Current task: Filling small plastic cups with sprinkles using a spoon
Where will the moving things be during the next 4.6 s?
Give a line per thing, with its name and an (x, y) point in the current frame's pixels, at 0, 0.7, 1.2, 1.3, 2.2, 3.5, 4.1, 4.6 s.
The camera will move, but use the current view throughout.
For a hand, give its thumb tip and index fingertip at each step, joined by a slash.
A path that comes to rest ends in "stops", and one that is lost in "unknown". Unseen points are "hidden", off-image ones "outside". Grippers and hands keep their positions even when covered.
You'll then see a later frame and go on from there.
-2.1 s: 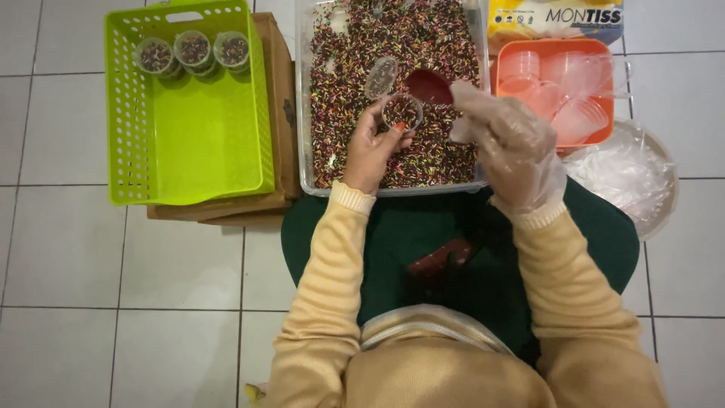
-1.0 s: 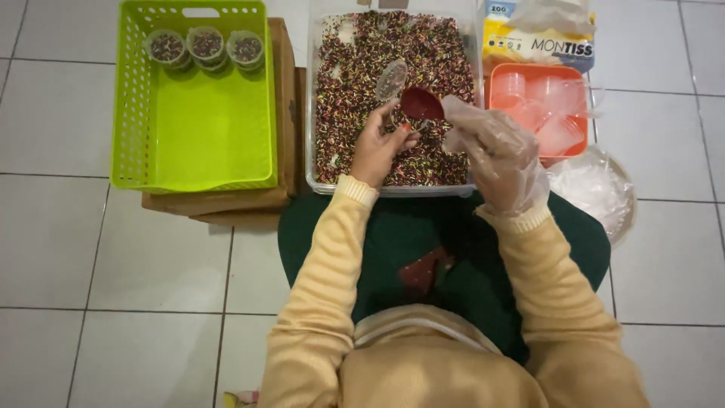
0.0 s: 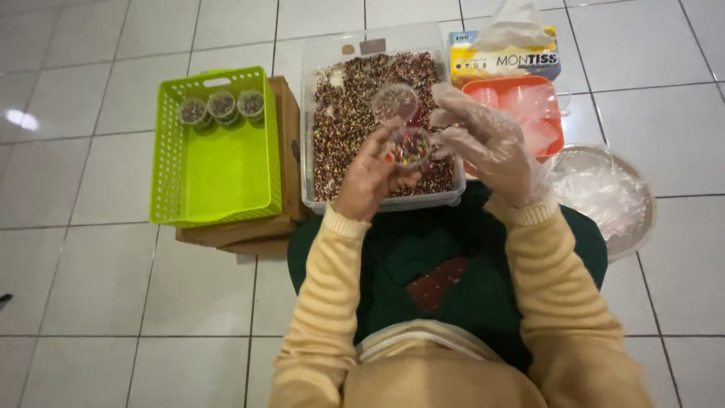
small clear lidded cup: (408, 148) (414, 168) (391, 163) (390, 162) (407, 176) (389, 165) (387, 163) (250, 118)
left hand: (394, 154)/(400, 122) (390, 168)/(395, 138) (383, 165)/(376, 141) (381, 164)/(379, 143) (418, 179)/(409, 158) (379, 165)/(383, 147) (376, 169)/(377, 151) (248, 122)/(247, 117)
right hand: (445, 133)/(445, 93) (419, 182)/(410, 158) (399, 167)/(393, 145) (401, 165)/(394, 145) (397, 170)/(391, 148) (398, 172)/(389, 149) (393, 180)/(389, 142) (422, 226)/(406, 175)

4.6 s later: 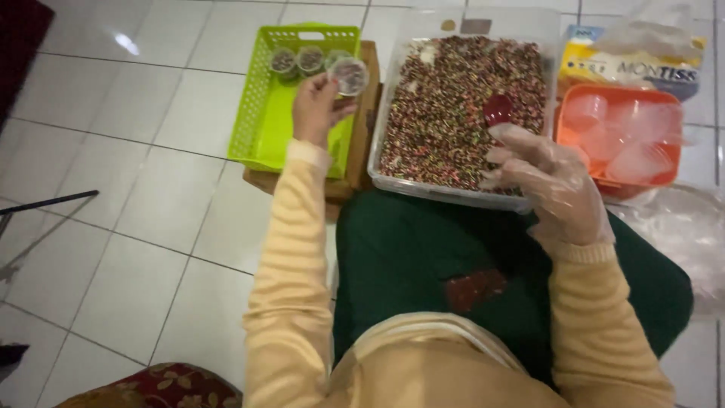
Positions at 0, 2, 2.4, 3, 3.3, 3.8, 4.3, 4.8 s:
small clear lidded cup: (348, 77) (286, 95) (294, 90) stops
small clear lidded cup: hidden hidden hidden hidden hidden hidden (625, 104) (619, 129)
left hand: (337, 82)/(336, 77) (293, 128)/(293, 114) (283, 109)/(281, 112) (443, 228)/(448, 221) (477, 278)/(478, 270) (472, 280)/(469, 268) (473, 282)/(471, 271) (511, 213)/(515, 207)
right hand: (502, 228)/(503, 170) (492, 178)/(482, 170) (509, 176)/(500, 169) outside (703, 83)/(698, 102) (605, 114)/(611, 105) (665, 95)/(659, 105) (702, 99)/(695, 106)

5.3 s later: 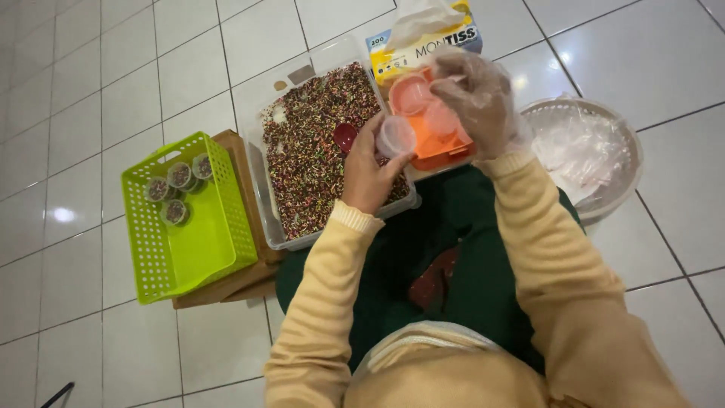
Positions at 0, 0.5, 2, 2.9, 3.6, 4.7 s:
small clear lidded cup: (397, 136) (396, 136) (350, 210) (328, 216) (340, 206) (306, 178)
crumpled white tissue: hidden hidden hidden (568, 126) (337, 201) (553, 125)
left hand: (414, 157)/(387, 116) (425, 154)/(391, 113) (334, 203)/(347, 184) (301, 214)/(320, 190) (319, 203)/(337, 179) (281, 173)/(300, 153)
right hand: (435, 76)/(433, 70) (392, 136)/(390, 123) (648, 29)/(649, 28) (579, 131)/(587, 122) (345, 236)/(343, 227) (562, 140)/(575, 106)

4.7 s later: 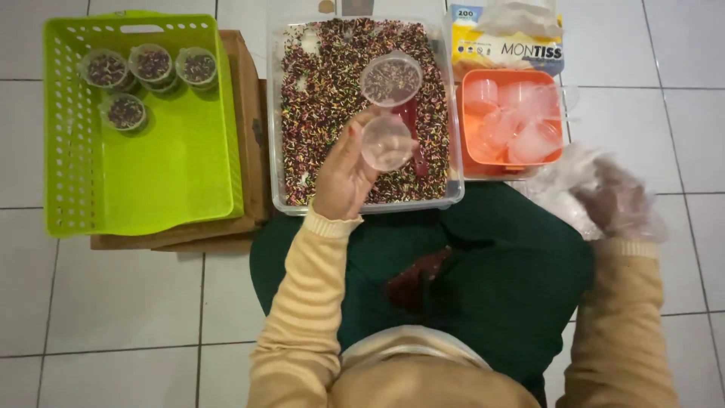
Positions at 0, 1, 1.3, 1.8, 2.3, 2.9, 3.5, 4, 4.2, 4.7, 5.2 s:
dark red plastic spoon: (409, 127) (414, 106) (411, 88) (419, 91) (386, 94) (427, 104) (432, 88) (432, 106) (437, 100) (443, 90) (434, 107)
small clear lidded cup: (386, 144) (349, 114) (350, 109) (354, 106) (361, 110) (367, 112) stops
left hand: (360, 128)/(387, 111) (317, 112)/(335, 97) (331, 110)/(337, 95) (346, 112)/(337, 95) (356, 117)/(348, 98) (362, 118)/(351, 100) stops
right hand: (578, 185)/(602, 160) (430, 137)/(432, 115) (439, 98)/(439, 79) (452, 102)/(445, 86) (433, 120)/(426, 92) (456, 113)/(448, 97) (471, 111)/(466, 90) (462, 114)/(451, 101) (473, 113)/(464, 95) (465, 105)/(460, 99) (455, 112)/(448, 100)

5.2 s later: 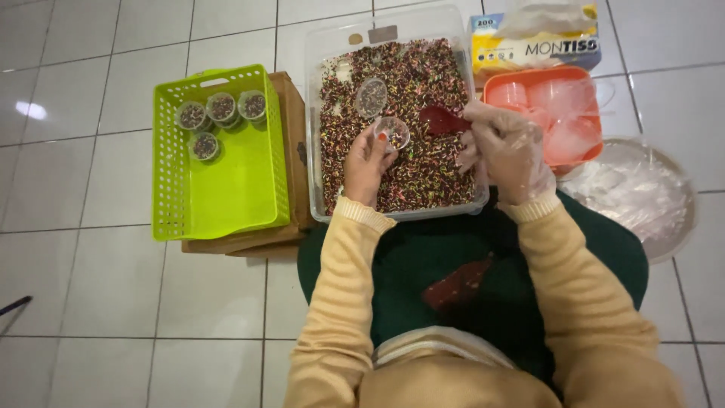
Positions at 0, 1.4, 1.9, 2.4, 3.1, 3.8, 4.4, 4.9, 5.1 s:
dark red plastic spoon: (444, 120) (419, 117) (431, 114) (426, 121) (427, 122) (422, 117) (410, 121) (429, 125) (432, 127)
right hand: (459, 124)/(452, 114) (454, 129)/(441, 118) (458, 126)/(450, 117) (461, 127)/(449, 114) (452, 132)/(441, 123) (451, 130)/(441, 121) (450, 132)/(438, 125) (459, 131)/(446, 124) (461, 128)/(451, 119)

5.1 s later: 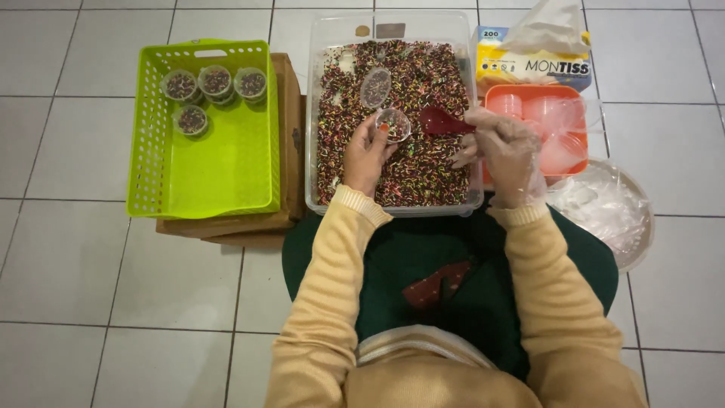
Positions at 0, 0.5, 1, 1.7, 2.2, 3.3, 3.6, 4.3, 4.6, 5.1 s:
dark red plastic spoon: (444, 122) (441, 105) (442, 121) (444, 114) (441, 117) (433, 115) (423, 114) (413, 123) (424, 121) (434, 120)
right hand: (473, 127)/(464, 116) (470, 120)/(458, 116) (470, 129)/(460, 116) (470, 127)/(460, 120) (476, 124)/(464, 113) (467, 132)/(455, 117) (452, 128)/(441, 119) (457, 133)/(440, 126) (458, 133)/(444, 127) (468, 130)/(456, 121)

